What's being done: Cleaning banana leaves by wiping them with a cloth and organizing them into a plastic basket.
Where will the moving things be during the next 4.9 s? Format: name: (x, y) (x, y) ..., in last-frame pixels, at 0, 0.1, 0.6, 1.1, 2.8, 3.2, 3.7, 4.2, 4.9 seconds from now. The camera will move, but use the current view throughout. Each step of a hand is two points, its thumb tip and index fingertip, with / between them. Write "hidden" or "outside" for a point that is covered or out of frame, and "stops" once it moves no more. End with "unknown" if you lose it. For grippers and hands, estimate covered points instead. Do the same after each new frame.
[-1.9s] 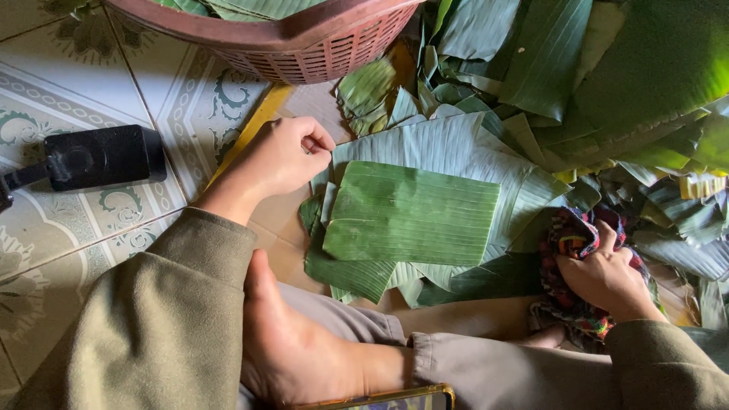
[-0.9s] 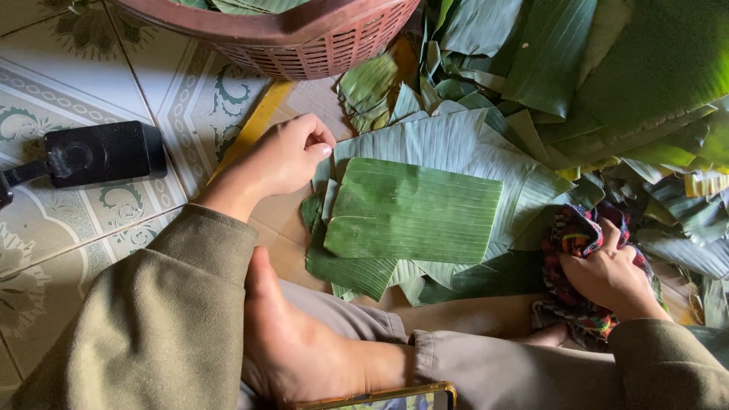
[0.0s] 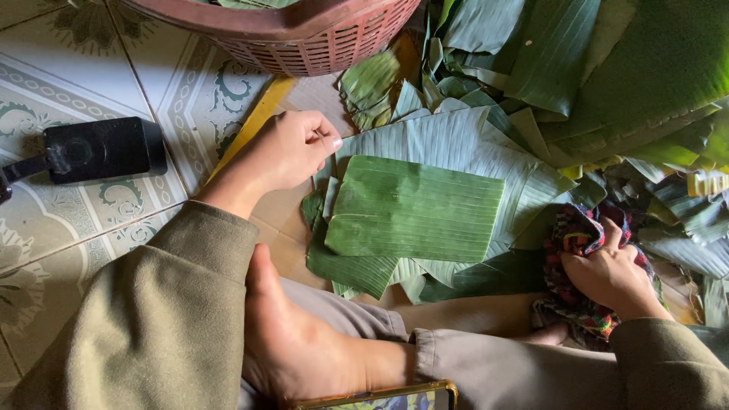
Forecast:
dark green rectangular banana leaf piece: (415, 208) (415, 208) (415, 208) (415, 211) outside outside stops
red and navy checkered cloth: (581, 246) (582, 247) (579, 249) (577, 249) (583, 270) (574, 258) (579, 259) (586, 252) (593, 250)
pale green square banana leaf piece: hidden hidden hidden hidden (382, 251) (362, 236) (423, 214) (400, 212) (392, 205)
left hand: (336, 144)/(332, 152) (333, 140)/(331, 151) (339, 158)/(336, 155) (343, 199)/(335, 190) outside (503, 255)/(495, 260) (521, 172)/(525, 171) (351, 197)/(331, 167) (329, 171)/(333, 160)
right hand: (565, 253)/(612, 222) (563, 253)/(613, 223) (564, 256)/(611, 221) (558, 252)/(613, 223) (565, 287)/(607, 251) (552, 278)/(596, 241) (563, 275)/(603, 242) (568, 265)/(608, 240) (575, 263)/(621, 238)

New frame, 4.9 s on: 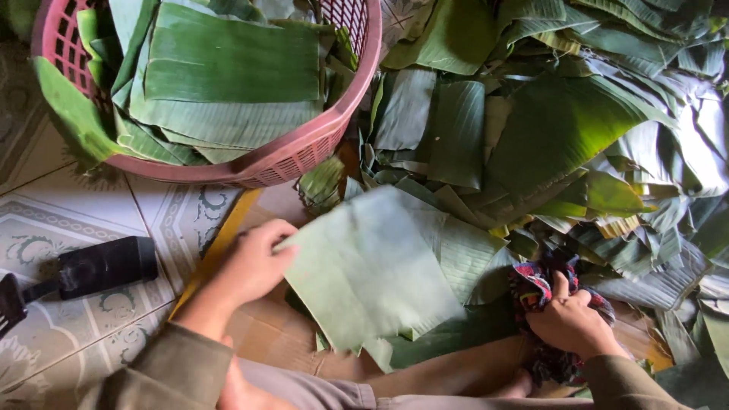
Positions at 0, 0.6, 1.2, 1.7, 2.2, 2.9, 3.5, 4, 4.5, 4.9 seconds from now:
pale green square banana leaf piece: (367, 269) (386, 253) (389, 257) (393, 260) (396, 258) (398, 271) stops
left hand: (293, 257)/(297, 247) (300, 246)/(304, 241) (299, 245)/(304, 239) (303, 251)/(302, 256) (294, 238)/(298, 248) (287, 265)/(290, 268) (303, 271)/(293, 272) (303, 262)/(291, 270) stops

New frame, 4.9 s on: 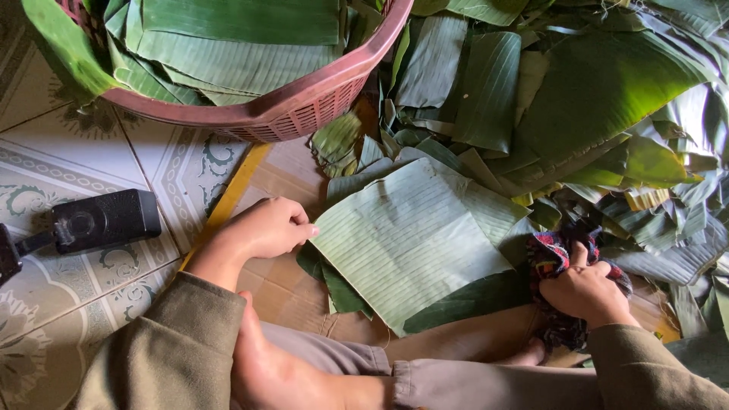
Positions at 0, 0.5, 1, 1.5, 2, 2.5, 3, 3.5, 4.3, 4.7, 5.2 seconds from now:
pale green square banana leaf piece: (408, 243) (409, 244) (412, 245) (409, 244) (407, 243) (407, 243) (399, 244) (399, 243) (400, 252) (395, 250) (402, 252)
left hand: (313, 231)/(300, 242) (311, 232)/(300, 246) (311, 237)/(303, 242) (308, 237)/(300, 244) (302, 233)/(313, 231) (304, 232)/(302, 235) (301, 227)/(307, 224) (302, 212)/(291, 218) (301, 230)/(299, 238) (285, 249)/(289, 259) (292, 255)/(306, 257)

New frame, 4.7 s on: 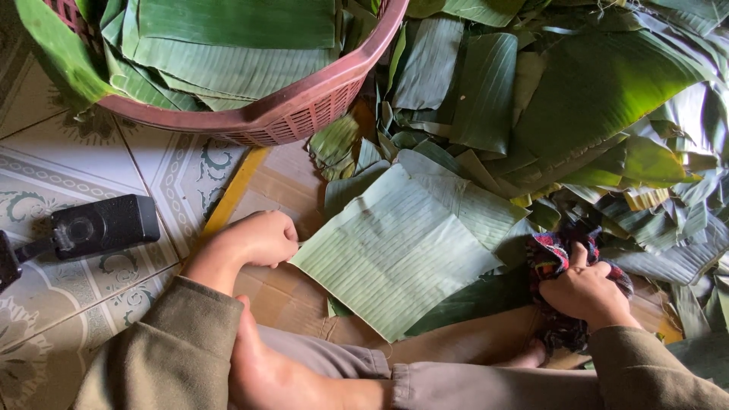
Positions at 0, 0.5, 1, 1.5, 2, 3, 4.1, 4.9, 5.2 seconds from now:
red and navy checkered cloth: (563, 262) (562, 263) (562, 262) (563, 262) (566, 260) (484, 261) stops
thin banana leaf strip: hidden hidden hidden hidden hidden (243, 171) (284, 160) (299, 175) (276, 170)
left hand: (284, 251)/(288, 261) (291, 257)/(305, 259) (287, 248)/(303, 248) (295, 256)/(302, 254) (300, 251)/(301, 251) (150, 150)/(143, 138) (293, 196)/(296, 197) (299, 208)/(304, 203) (299, 208)/(305, 207)
right hand: (549, 269)/(586, 251) (549, 272)/(585, 250) (549, 271)/(585, 250) (549, 271)/(582, 257) (557, 268)/(588, 252) (473, 296)/(475, 236) stops

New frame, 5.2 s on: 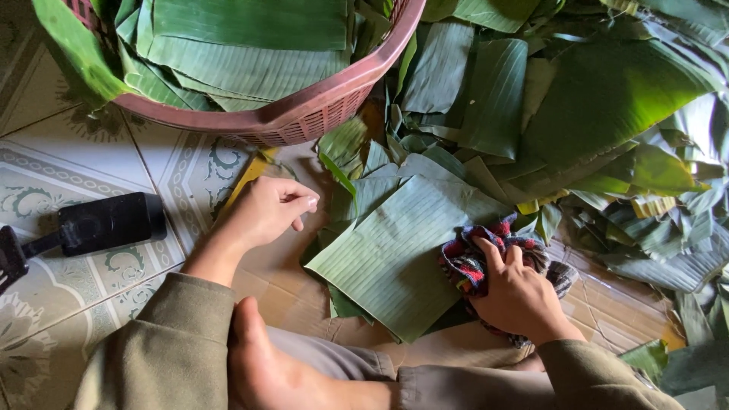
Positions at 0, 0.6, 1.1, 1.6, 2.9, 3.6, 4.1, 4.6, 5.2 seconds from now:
thin banana leaf strip: (285, 169) (304, 174) (295, 174) (308, 176) (313, 191) (300, 161) (298, 159) (289, 162) (291, 162)

